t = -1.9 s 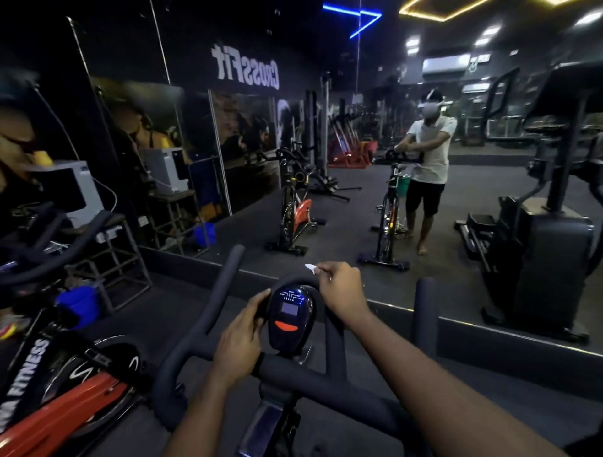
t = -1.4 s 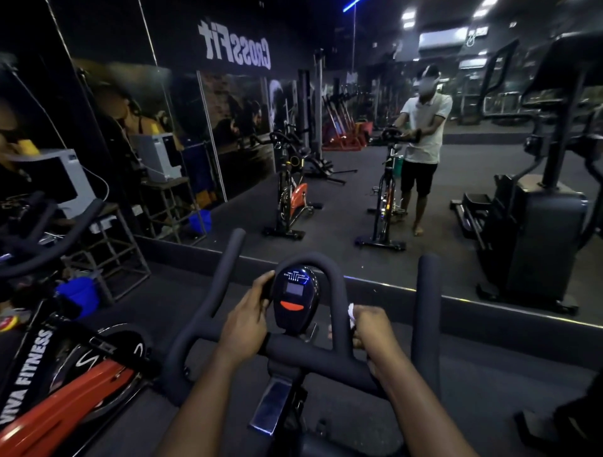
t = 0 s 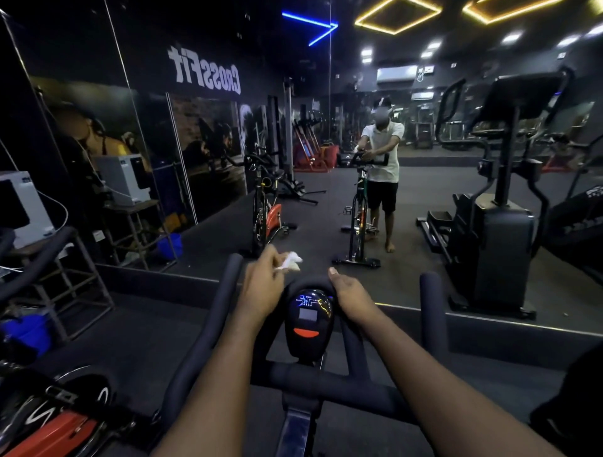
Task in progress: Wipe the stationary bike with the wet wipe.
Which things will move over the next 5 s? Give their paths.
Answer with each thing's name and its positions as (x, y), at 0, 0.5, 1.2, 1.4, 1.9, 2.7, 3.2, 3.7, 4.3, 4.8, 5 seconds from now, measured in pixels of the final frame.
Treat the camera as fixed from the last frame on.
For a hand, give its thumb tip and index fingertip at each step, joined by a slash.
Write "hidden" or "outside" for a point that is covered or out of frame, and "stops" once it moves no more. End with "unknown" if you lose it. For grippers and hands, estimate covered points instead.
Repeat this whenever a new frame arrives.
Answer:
white wet wipe: (291, 262) (287, 284) (300, 277) (282, 295) (262, 336) (300, 275) (269, 321) (269, 352) (289, 387) (232, 355) (207, 349)
left hand: (281, 271)/(278, 269) (262, 309)/(285, 290) (278, 309)/(294, 284) (260, 330)/(282, 302) (244, 372)/(262, 335) (300, 283)/(308, 283) (249, 336)/(253, 345) (256, 390)/(267, 352) (298, 445)/(296, 385) (238, 372)/(239, 360) (215, 373)/(214, 360)
right hand: (327, 271)/(321, 287) (332, 268)/(341, 300) (332, 267)/(336, 292) (332, 268)/(335, 281) (342, 295)/(343, 308) (343, 297)/(345, 310) (343, 297)/(345, 308) (342, 299)/(346, 307) (343, 314)/(349, 307) (277, 360)/(266, 358) (249, 378)/(239, 363)

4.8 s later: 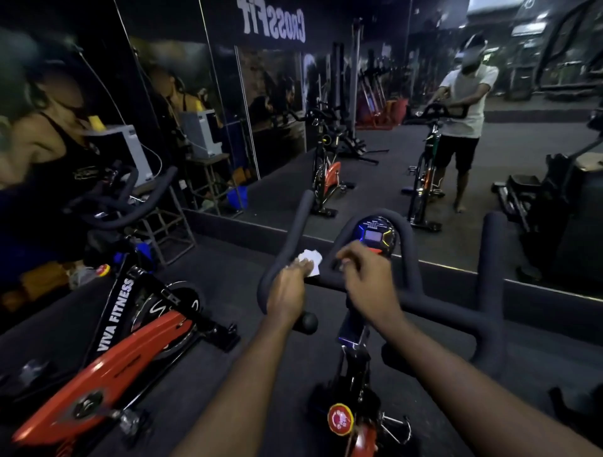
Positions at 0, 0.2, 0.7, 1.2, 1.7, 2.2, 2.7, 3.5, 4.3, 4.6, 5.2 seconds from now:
white wet wipe: (310, 261) (289, 257) (273, 214) (293, 218) (299, 207) (272, 255) (267, 284) (267, 304) (277, 307) (251, 272) (262, 272)
left hand: (315, 272)/(315, 267) (297, 274)/(294, 268) (259, 226)/(268, 209) (281, 237)/(296, 220) (286, 229)/(298, 211) (277, 267)/(277, 277) (244, 306)/(261, 283) (252, 283)/(264, 273) (252, 284)/(263, 274) (235, 279)/(240, 260) (250, 270)/(252, 272)
right hand: (349, 262)/(341, 258) (323, 279)/(315, 268) (324, 256)/(331, 234) (323, 255)/(331, 244) (322, 253)/(331, 248) (321, 256)/(330, 251) (283, 273)/(276, 271) (270, 306)/(274, 303) (274, 300)/(283, 301) (251, 265)/(249, 269) (278, 271)/(271, 267)

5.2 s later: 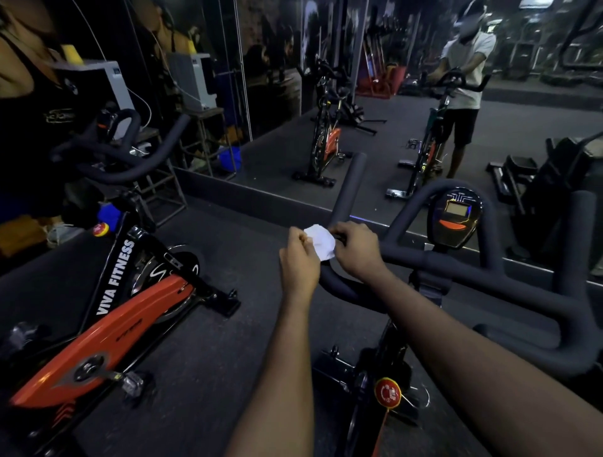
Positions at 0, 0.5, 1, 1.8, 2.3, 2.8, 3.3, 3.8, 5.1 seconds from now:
white wet wipe: (320, 242) (282, 242) (309, 248) (344, 172) (352, 190) (432, 205) (463, 257) outside hidden
left hand: (308, 239)/(308, 242) (280, 246)/(285, 246) (310, 253)/(316, 259) (341, 177)/(343, 185) (340, 203)/(352, 187) (430, 229)/(455, 198) (453, 261)/(459, 238) outside outside
right hand: (336, 242)/(326, 237) (348, 247)/(340, 234) (345, 249)/(341, 235) (345, 253)/(339, 238) (399, 234)/(391, 215) (518, 239)/(513, 224) (491, 263)/(483, 249) outside unknown

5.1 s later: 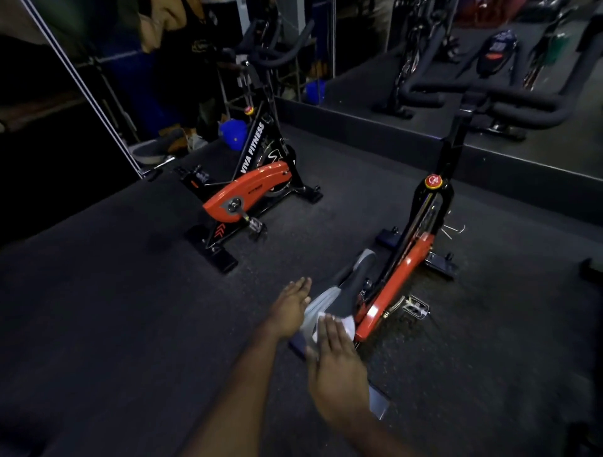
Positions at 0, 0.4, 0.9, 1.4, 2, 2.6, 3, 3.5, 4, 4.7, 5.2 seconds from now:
white wet wipe: (335, 326) (347, 304) (371, 252) (350, 256) (367, 255) (305, 286) (324, 295) (315, 313) hidden hidden hidden
left hand: (304, 295)/(304, 275) (305, 295)/(305, 276) (304, 294)/(304, 275) (299, 295)/(295, 281) (294, 293)/(299, 286) (263, 279)/(283, 275) (306, 262)/(325, 264) (331, 289)/(356, 290) (323, 289)/(352, 291) stops
right hand: (310, 347)/(321, 320) (323, 314)/(340, 291) (338, 261)/(354, 251) (319, 270)/(334, 276) (355, 258)/(372, 259) (283, 305)/(294, 289) (285, 302)/(307, 292) (290, 297)/(319, 305) (314, 320)/(314, 356) (352, 322)/(350, 340) (358, 339)/(355, 359)

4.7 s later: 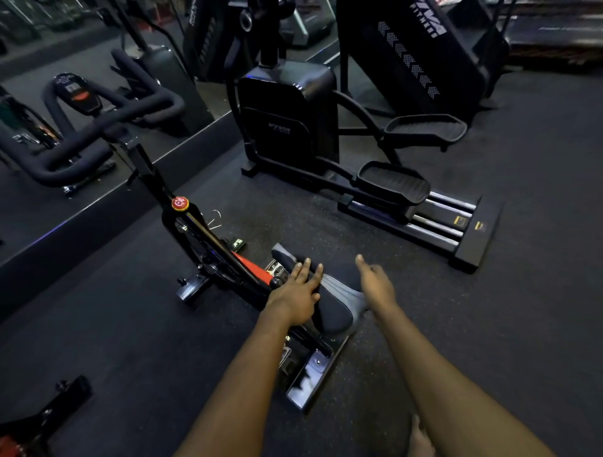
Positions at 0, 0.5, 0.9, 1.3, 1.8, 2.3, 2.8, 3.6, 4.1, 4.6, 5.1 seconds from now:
white wet wipe: hidden hidden (337, 262) (293, 248) (272, 244) (275, 243) (279, 265) (258, 296) (239, 324) outside outside
left hand: (315, 293)/(320, 263) (314, 295)/(320, 263) (309, 294)/(307, 266) (296, 284)/(291, 265) (271, 262)/(252, 235) (278, 249)/(276, 250) (288, 268)/(275, 259) (318, 315)/(310, 310) (230, 326)/(234, 318) outside outside
right hand: (357, 255)/(360, 270) (358, 264)/(369, 273) (333, 263)/(332, 266) (295, 253)/(291, 259) (281, 246)/(278, 236) (304, 266)/(315, 263) (304, 266)/(316, 267) (329, 252)/(332, 260) (268, 305)/(262, 305) outside outside

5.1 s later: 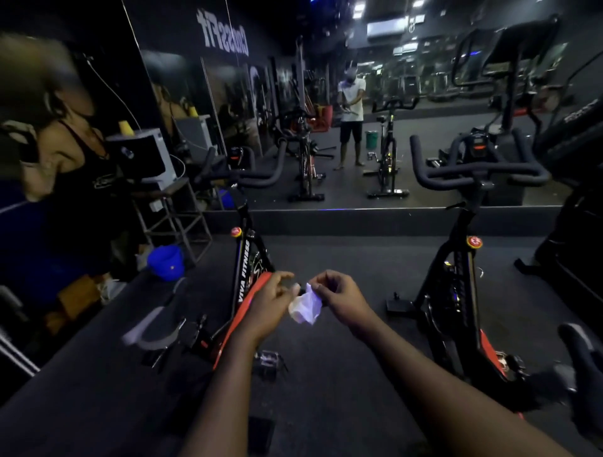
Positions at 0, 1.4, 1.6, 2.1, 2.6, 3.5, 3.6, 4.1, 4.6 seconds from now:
white wet wipe: (305, 305) (261, 209) (260, 203) (250, 182) (248, 183) (244, 183) (247, 183) (262, 178) (264, 180)
left hand: (296, 288)/(296, 282) (244, 187)/(235, 195) (251, 193)/(242, 189) (246, 182)/(247, 178) (241, 184)/(244, 175) (238, 183)/(242, 180) stops
right hand: (315, 286)/(311, 290) (272, 208)/(267, 203) (269, 203)/(263, 196) (257, 176)/(257, 176) (257, 180)/(252, 176) (240, 184)/(245, 177) (245, 185)/(250, 178) (255, 177)/(267, 176) (261, 180)/(272, 174)

